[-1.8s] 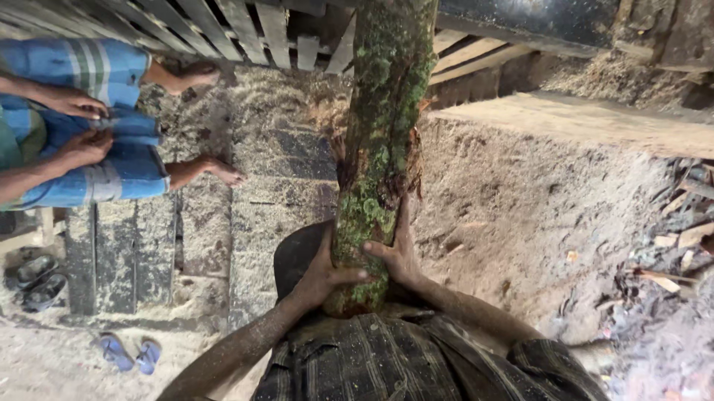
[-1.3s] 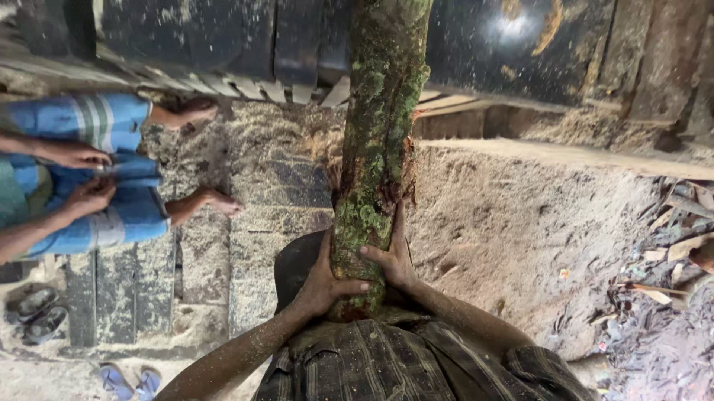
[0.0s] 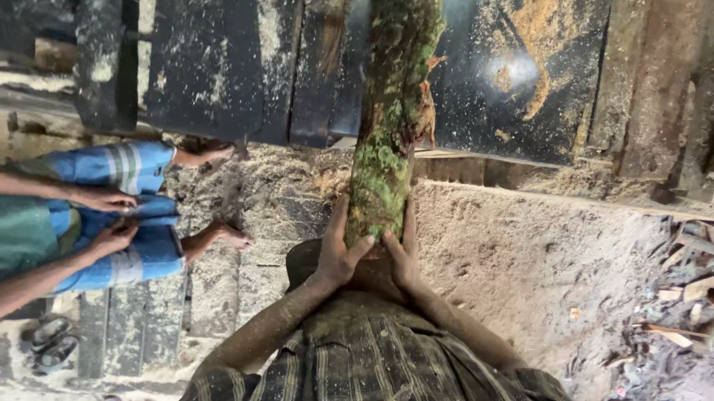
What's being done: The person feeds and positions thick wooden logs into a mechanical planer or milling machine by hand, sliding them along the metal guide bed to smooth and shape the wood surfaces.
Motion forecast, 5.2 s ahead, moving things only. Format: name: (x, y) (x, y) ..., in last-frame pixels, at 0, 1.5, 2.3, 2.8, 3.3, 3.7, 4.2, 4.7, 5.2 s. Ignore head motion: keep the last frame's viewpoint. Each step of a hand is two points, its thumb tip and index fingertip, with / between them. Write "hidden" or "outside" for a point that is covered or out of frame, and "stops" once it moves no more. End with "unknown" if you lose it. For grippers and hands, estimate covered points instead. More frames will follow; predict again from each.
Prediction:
mossy log with peeling bark: (393, 117) hidden (479, 40) (433, 199) (377, 248) (391, 250) (398, 245) (388, 207) (381, 171)
left hand: (370, 237)/(344, 194) (336, 101)/(312, 70) (367, 109)/(354, 96) (390, 256)/(418, 256) (327, 333)/(356, 335) (339, 333)/(361, 341) (352, 323)/(373, 331) (341, 275)/(367, 281) (352, 287)/(333, 241)

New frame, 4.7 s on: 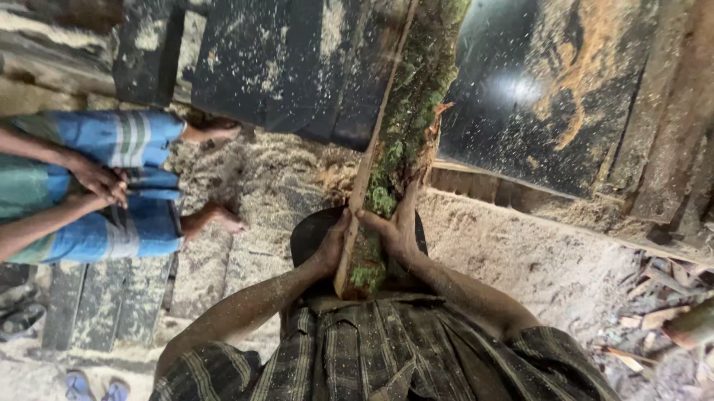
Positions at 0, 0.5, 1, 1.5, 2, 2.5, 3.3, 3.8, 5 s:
mossy log with peeling bark: (404, 139) (404, 94) (411, 77) (419, 18) outside hidden hidden hidden hidden
thick tan-barked log: hidden hidden hidden hidden hidden hidden (653, 135) (624, 75) (431, 146)
left hand: (345, 209)/(369, 222) (361, 206)/(344, 163) (372, 202)/(362, 149) (386, 83)/(384, 46) outside (345, 80)/(325, 36) (546, 114)/(535, 62) (599, 128)/(599, 42) (421, 211)/(401, 187)
right hand: (362, 214)/(411, 172) (372, 182)/(404, 169) (368, 186)/(376, 172) (392, 71)/(385, 77) (425, 110)/(439, 103) (687, 225)/(678, 239) (601, 169)/(638, 181) (617, 74)/(659, 76) (428, 222)/(437, 196)

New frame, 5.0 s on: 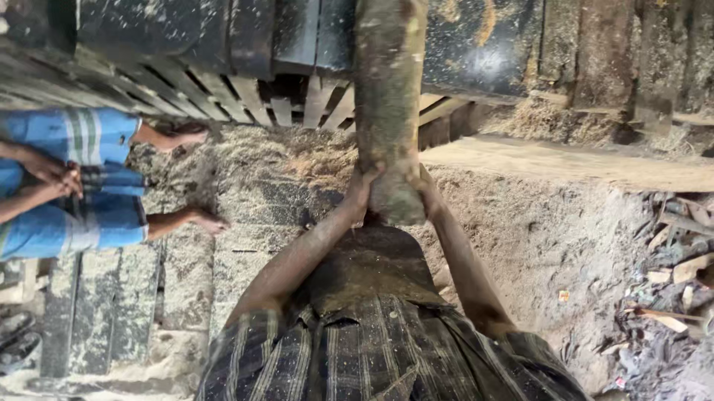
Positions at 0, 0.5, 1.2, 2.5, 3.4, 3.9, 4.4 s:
thick tan-barked log: (390, 106) (348, 140) (347, 77) outside outside outside outside
left hand: (386, 168)/(370, 155) (332, 205)/(348, 206) (326, 143)/(344, 154) outside/(332, 21) outside outside (240, 8)/outside
right hand: (401, 184)/(411, 161) (357, 240)/(397, 186) (348, 172)/(389, 128) (361, 29)/outside outside outside outside

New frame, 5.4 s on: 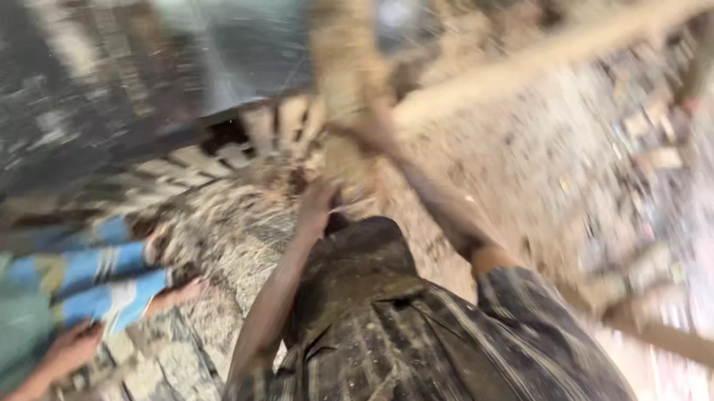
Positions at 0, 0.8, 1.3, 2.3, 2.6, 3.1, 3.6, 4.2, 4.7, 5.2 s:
thick tan-barked log: (348, 89) (246, 160) (232, 134) (185, 70) (162, 34) outside outside outside (243, 12) (226, 182)
left hand: (332, 188)/(339, 177) (318, 269)/(275, 236) (321, 263)/(267, 230) (267, 179)/(224, 152) (227, 139)/(197, 115) (154, 56)/(123, 32) (88, 3)/(108, 5) (149, 103)/(109, 85) (188, 126)/(153, 113) (278, 296)/(268, 267)
right hand: (328, 125)/(362, 67) (303, 255)/(319, 179) (301, 243)/(316, 175) (268, 146)/(275, 96) (248, 96)/(259, 57) outside outside outside (239, 51)/outside (251, 267)/(256, 188)

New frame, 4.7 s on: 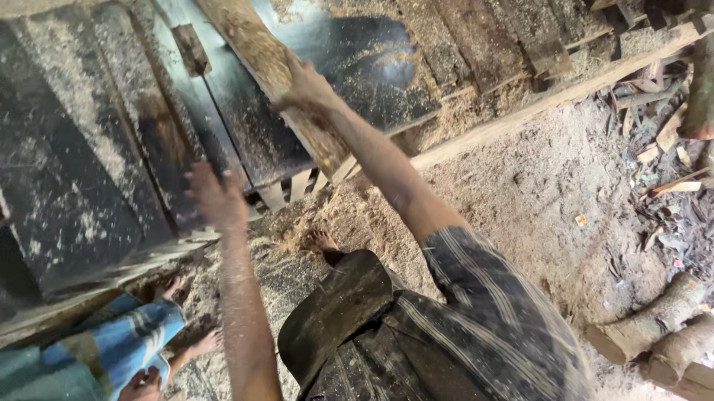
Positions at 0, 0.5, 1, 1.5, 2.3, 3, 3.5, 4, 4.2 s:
thick tan-barked log: (273, 72) (262, 217) (234, 184) (187, 135) (197, 112) (162, 119) hidden hidden hidden
slim dark lichen-spotted log: hidden hidden hidden hidden hidden hidden hidden (613, 48) (492, 24)
left hand: (230, 172)/(203, 164) (312, 322)/(303, 295) (312, 316)/(276, 277) (263, 265)/(209, 234) (253, 258)/(228, 228) (167, 195)/(166, 190) (186, 266)/(133, 273) (251, 185)/(234, 173) (343, 113)/(330, 95)
right hand: (271, 105)/(283, 50) (286, 295)/(289, 221) (269, 268)/(283, 196) (244, 238)/(251, 164) (285, 239)/(271, 195) (206, 188)/(202, 155) (510, 87)/(536, 72) (677, 23)/(682, 21) (562, 86)/(555, 67)

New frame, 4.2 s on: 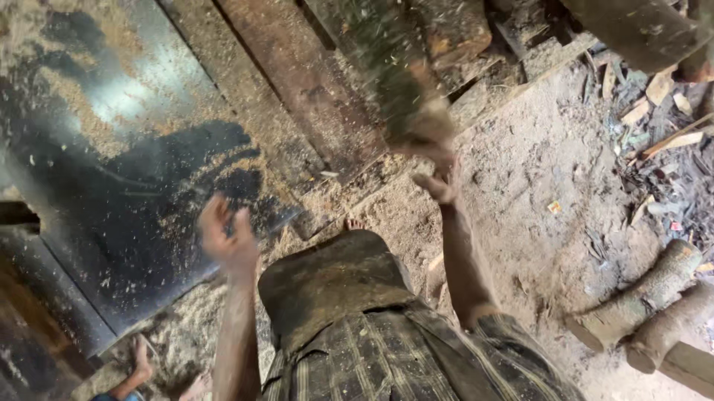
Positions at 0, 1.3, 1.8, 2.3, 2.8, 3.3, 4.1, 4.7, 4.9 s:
slim dark lichen-spotted log: (390, 67) (271, 217) (232, 321) (209, 342) (177, 299) (132, 272) (86, 242) (104, 141) (139, 147)
left hand: (238, 211)/(217, 196) (306, 298)/(297, 274) (286, 387)/(282, 344) outside/(250, 375) (243, 376)/(232, 344) (190, 326)/(187, 303) (115, 264)/(122, 249) (175, 283)/(166, 258) (218, 303)/(213, 282)
right hand: (484, 133)/(477, 104) (317, 281)/(323, 218) outside/(289, 332) outside/(280, 347) (279, 397)/(259, 313) (232, 343)/(203, 269) (143, 282)/(110, 211) (87, 112)/(91, 85) (135, 80)/(148, 61)

